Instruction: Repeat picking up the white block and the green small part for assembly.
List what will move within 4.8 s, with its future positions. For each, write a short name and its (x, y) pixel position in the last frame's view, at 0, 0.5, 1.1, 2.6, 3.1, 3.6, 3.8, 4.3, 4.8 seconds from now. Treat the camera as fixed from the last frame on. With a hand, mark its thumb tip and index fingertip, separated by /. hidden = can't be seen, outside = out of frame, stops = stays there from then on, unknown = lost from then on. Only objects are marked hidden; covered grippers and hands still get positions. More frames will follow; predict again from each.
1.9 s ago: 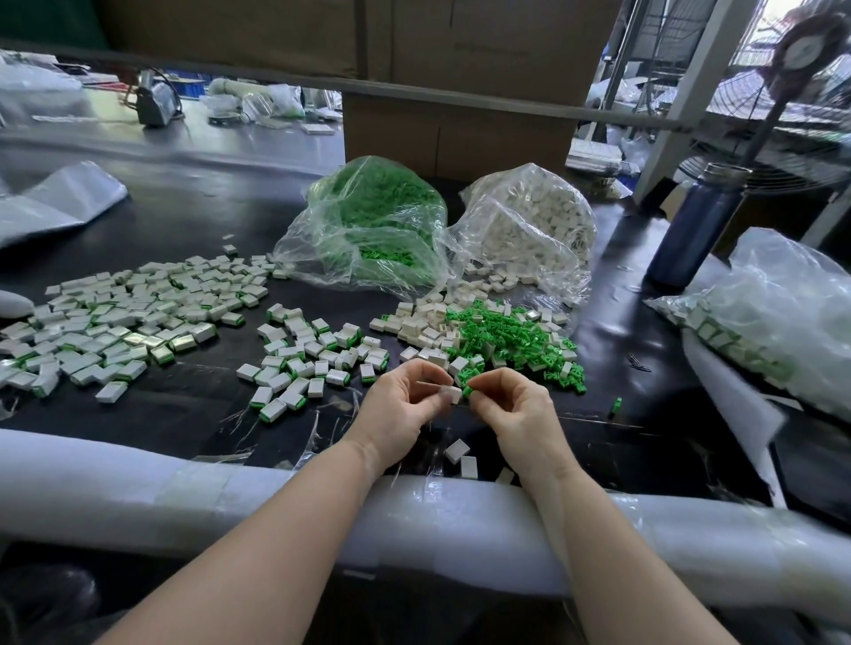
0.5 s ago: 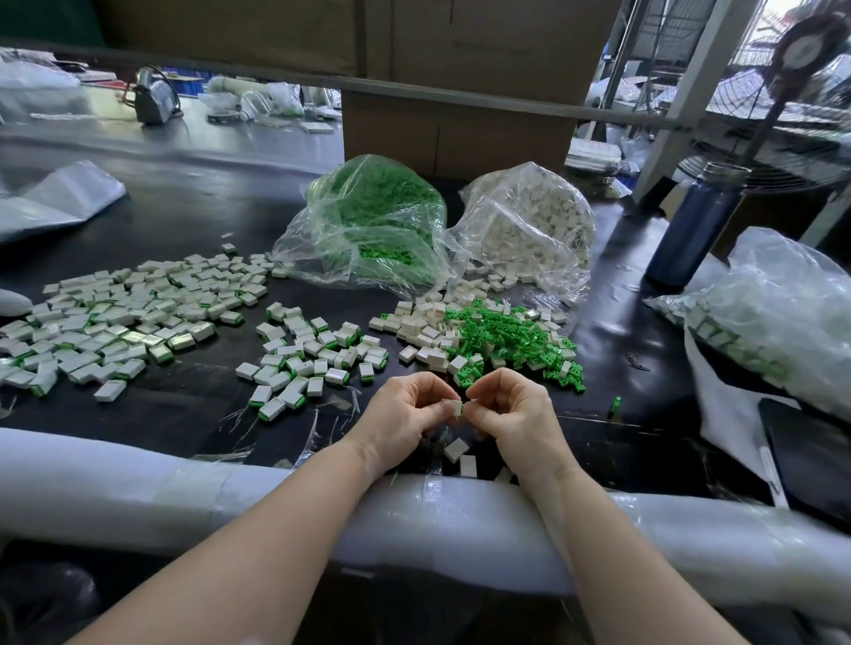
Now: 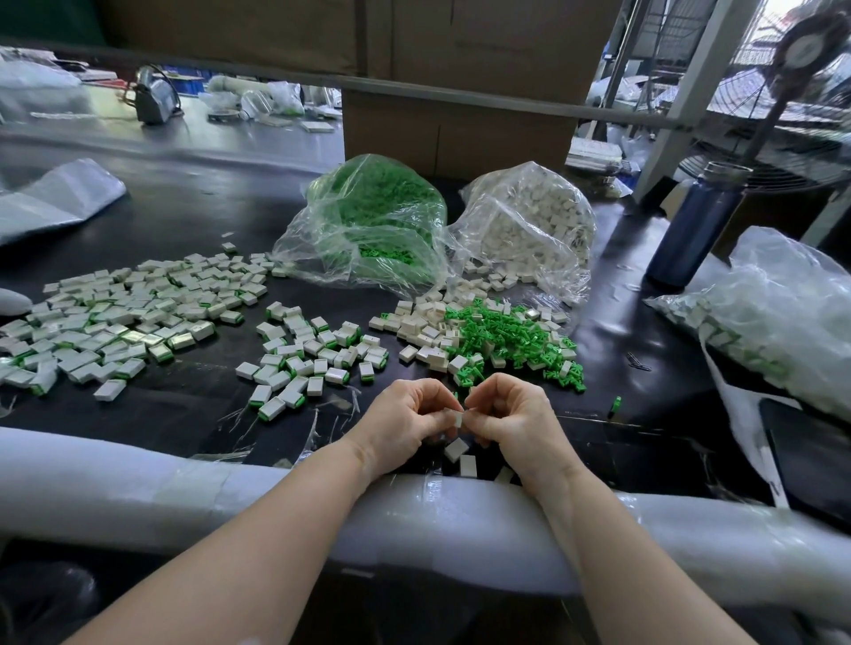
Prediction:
white block: (456, 419) (451, 399) (452, 410) hidden hidden (453, 398) (452, 402) hidden hidden
left hand: (459, 414)/(463, 415) (456, 403)/(460, 388) (453, 404)/(457, 403) (456, 408)/(455, 412) (457, 410)/(455, 417) (462, 398)/(467, 400) (455, 403)/(464, 402) (464, 405)/(472, 396) (467, 416)/(477, 408)
right hand: (453, 418)/(467, 407) (462, 392)/(461, 396) (458, 400)/(457, 412) (460, 402)/(459, 411) (458, 405)/(461, 414) (457, 395)/(461, 402) (451, 402)/(460, 407) (449, 388)/(437, 408) (452, 399)/(445, 415)

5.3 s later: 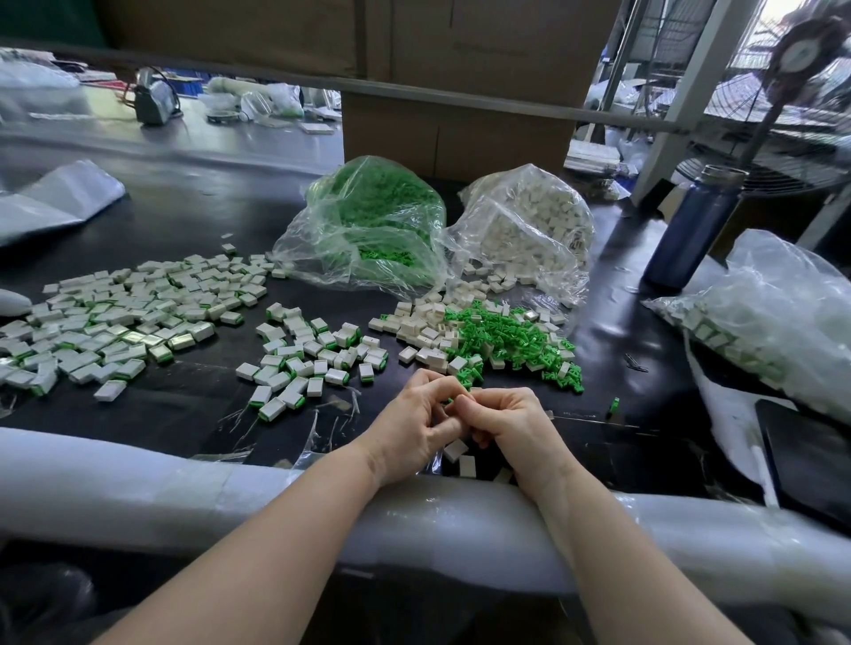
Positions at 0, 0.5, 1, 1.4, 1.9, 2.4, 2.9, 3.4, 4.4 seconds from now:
white block: hidden hidden (448, 397) (429, 389) (406, 380) (384, 371) stops
white block: hidden hidden hidden (476, 395) (474, 395) (449, 397) (437, 406) (439, 403) (443, 395)
small green part: (447, 396) (447, 396) (447, 396) (447, 396) (447, 396) (452, 402) (456, 408) (467, 396) (471, 389)
left hand: (461, 416)/(473, 408) (456, 396)/(462, 392) (457, 396)/(460, 394) (403, 372)/(399, 349) (417, 387)/(403, 349) (446, 396)/(445, 385) (431, 390)/(439, 381) (442, 412)/(448, 407) (448, 393)/(452, 384)
right hand: (451, 401)/(446, 418) (457, 385)/(453, 390) (461, 391)/(462, 395) (488, 391)/(485, 389) (473, 391)/(477, 376) (444, 403)/(445, 383) (461, 402)/(457, 401) (469, 398)/(468, 393) (466, 390)/(463, 381)

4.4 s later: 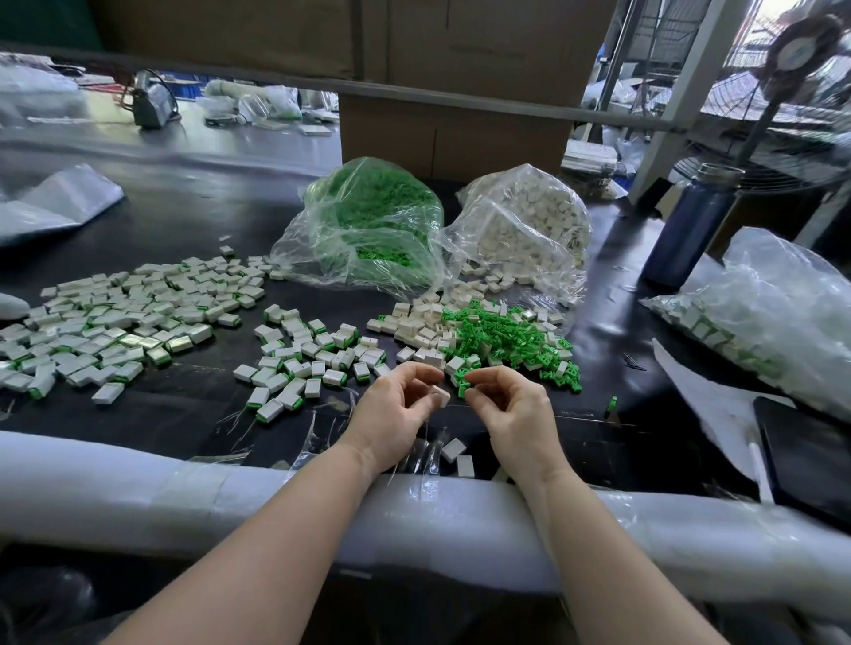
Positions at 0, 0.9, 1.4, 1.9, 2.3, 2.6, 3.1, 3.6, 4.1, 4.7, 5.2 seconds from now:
white block: (440, 395) (449, 407) (450, 418) (452, 414) (450, 405) (450, 411) (453, 409) (449, 405) hidden hidden hidden
small green part: (468, 388) (452, 399) (457, 407) (457, 402) (457, 398) (455, 402) (456, 403) hidden hidden hidden hidden
left hand: (446, 393)/(449, 384) (447, 402)/(454, 399) (453, 414)/(458, 411) (456, 410)/(462, 404) (452, 397)/(458, 401) (451, 402)/(460, 403) (454, 403)/(460, 405) (449, 405)/(458, 409) (457, 402)/(464, 399) (456, 415)/(471, 412) (455, 416)/(467, 411)
right hand: (464, 390)/(460, 380) (453, 404)/(450, 403) (455, 414)/(458, 404) (455, 411)/(459, 403) (459, 395)/(456, 397) (456, 399)/(456, 406) (455, 402)/(456, 410) (447, 405)/(452, 409) (449, 382)/(431, 403) (448, 395)/(438, 410) (448, 395)/(438, 411)

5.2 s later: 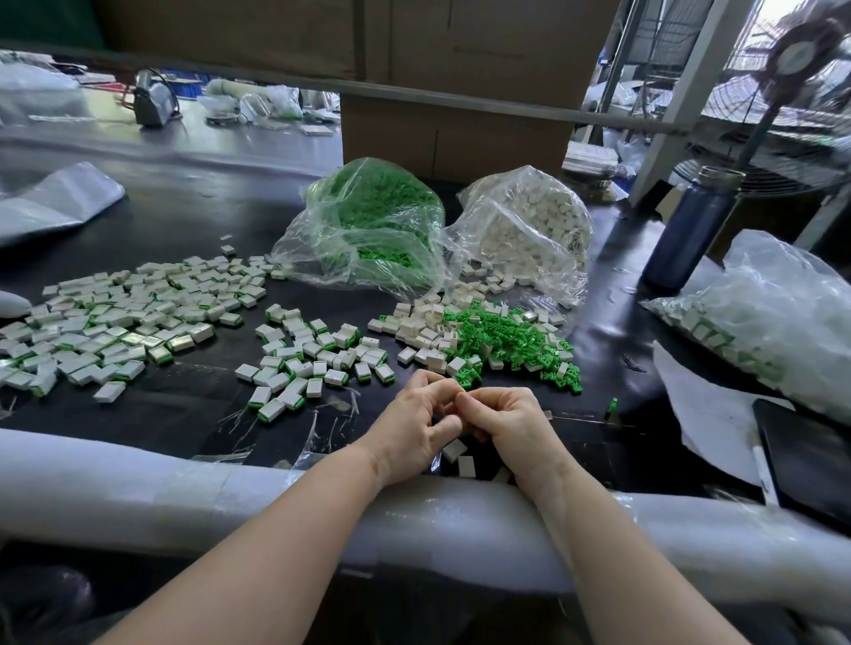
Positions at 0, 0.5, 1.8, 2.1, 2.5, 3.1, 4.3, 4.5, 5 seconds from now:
white block: (406, 356) (406, 356) (406, 356) (406, 356) (406, 356) hidden (442, 407) (444, 408) (445, 401)
left hand: (456, 417)/(469, 411) (457, 416)/(467, 411) (388, 376)/(385, 354) (385, 386)/(383, 368) (420, 378)/(382, 330) (428, 378)/(408, 360) (448, 411)/(452, 395) (452, 411)/(456, 394) (448, 401)/(455, 388)
right hand: (450, 395)/(440, 412) (451, 397)/(442, 416) (481, 383)/(484, 393) (482, 386)/(485, 395) (481, 386)/(484, 397) (479, 387)/(480, 397) (476, 389)/(472, 383) (473, 390)/(469, 386) (486, 395)/(470, 377)

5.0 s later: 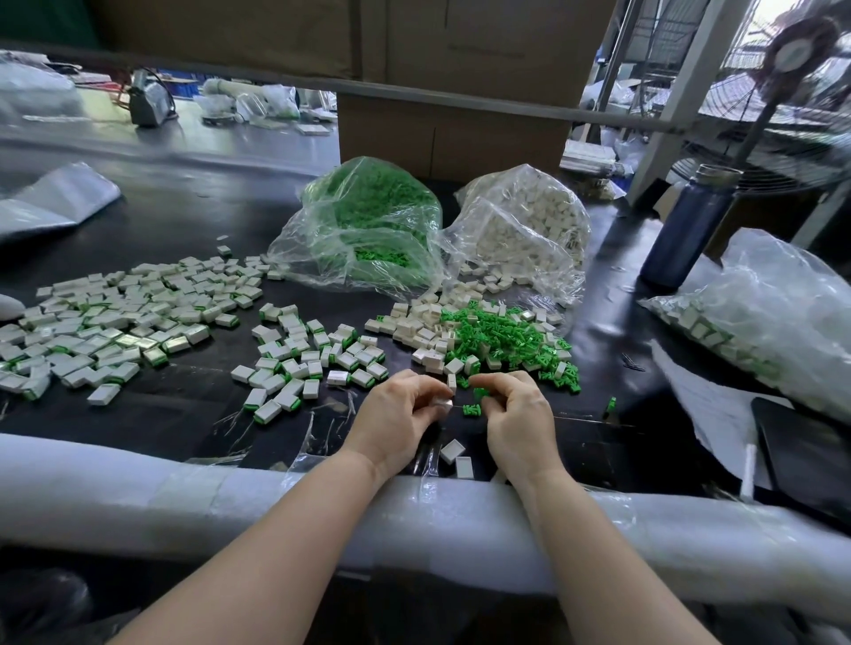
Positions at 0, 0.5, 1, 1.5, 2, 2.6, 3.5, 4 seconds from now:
white block: (443, 402) (451, 401) (450, 404) (449, 419) (450, 408) stops
small green part: (479, 392) (466, 394) (455, 400) (457, 409) (463, 403) (454, 403) stops
left hand: (446, 401)/(453, 388) (457, 402)/(459, 392) (452, 404)/(458, 395) (454, 417)/(461, 413) (459, 422)/(461, 397) (447, 401)/(453, 404) (453, 401)/(464, 396) (450, 399)/(458, 397)
right hand: (484, 395)/(467, 377) (463, 394)/(464, 387) (456, 402)/(457, 400) (454, 417)/(461, 403) (458, 405)/(460, 401) (452, 402)/(453, 411) (452, 398)/(458, 403) (454, 385)/(447, 394)

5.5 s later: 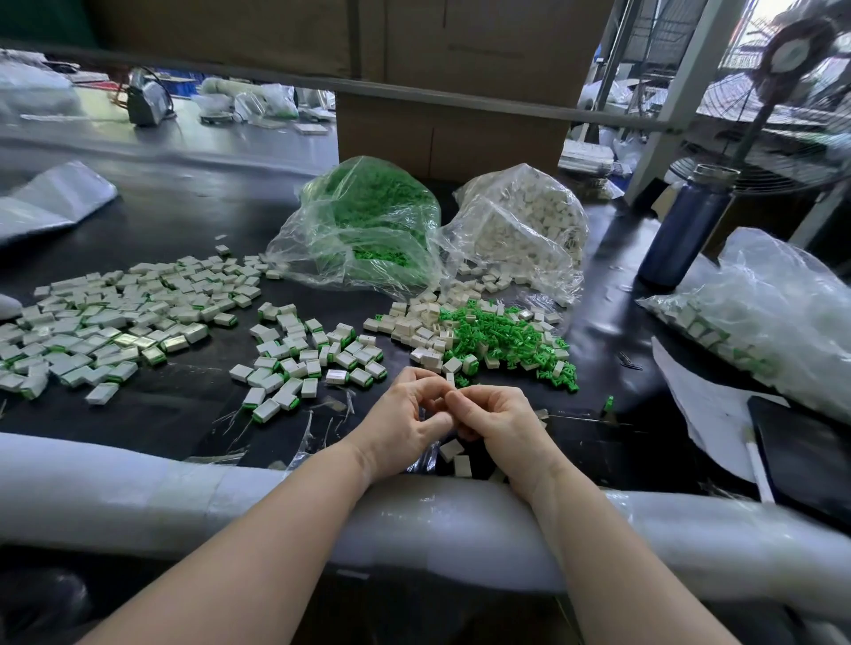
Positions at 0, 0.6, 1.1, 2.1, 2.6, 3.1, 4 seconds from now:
left hand: (451, 414)/(467, 405) (456, 419)/(467, 412) (456, 419)/(466, 411) (456, 421)/(468, 412) (455, 419)/(468, 411) (459, 404)/(464, 400) (426, 387)/(431, 373)
right hand: (442, 394)/(430, 407) (443, 396)/(435, 413) (443, 397)/(436, 416) (444, 398)/(438, 418) (447, 398)/(437, 413) (450, 381)/(437, 405) (466, 387)/(467, 393)

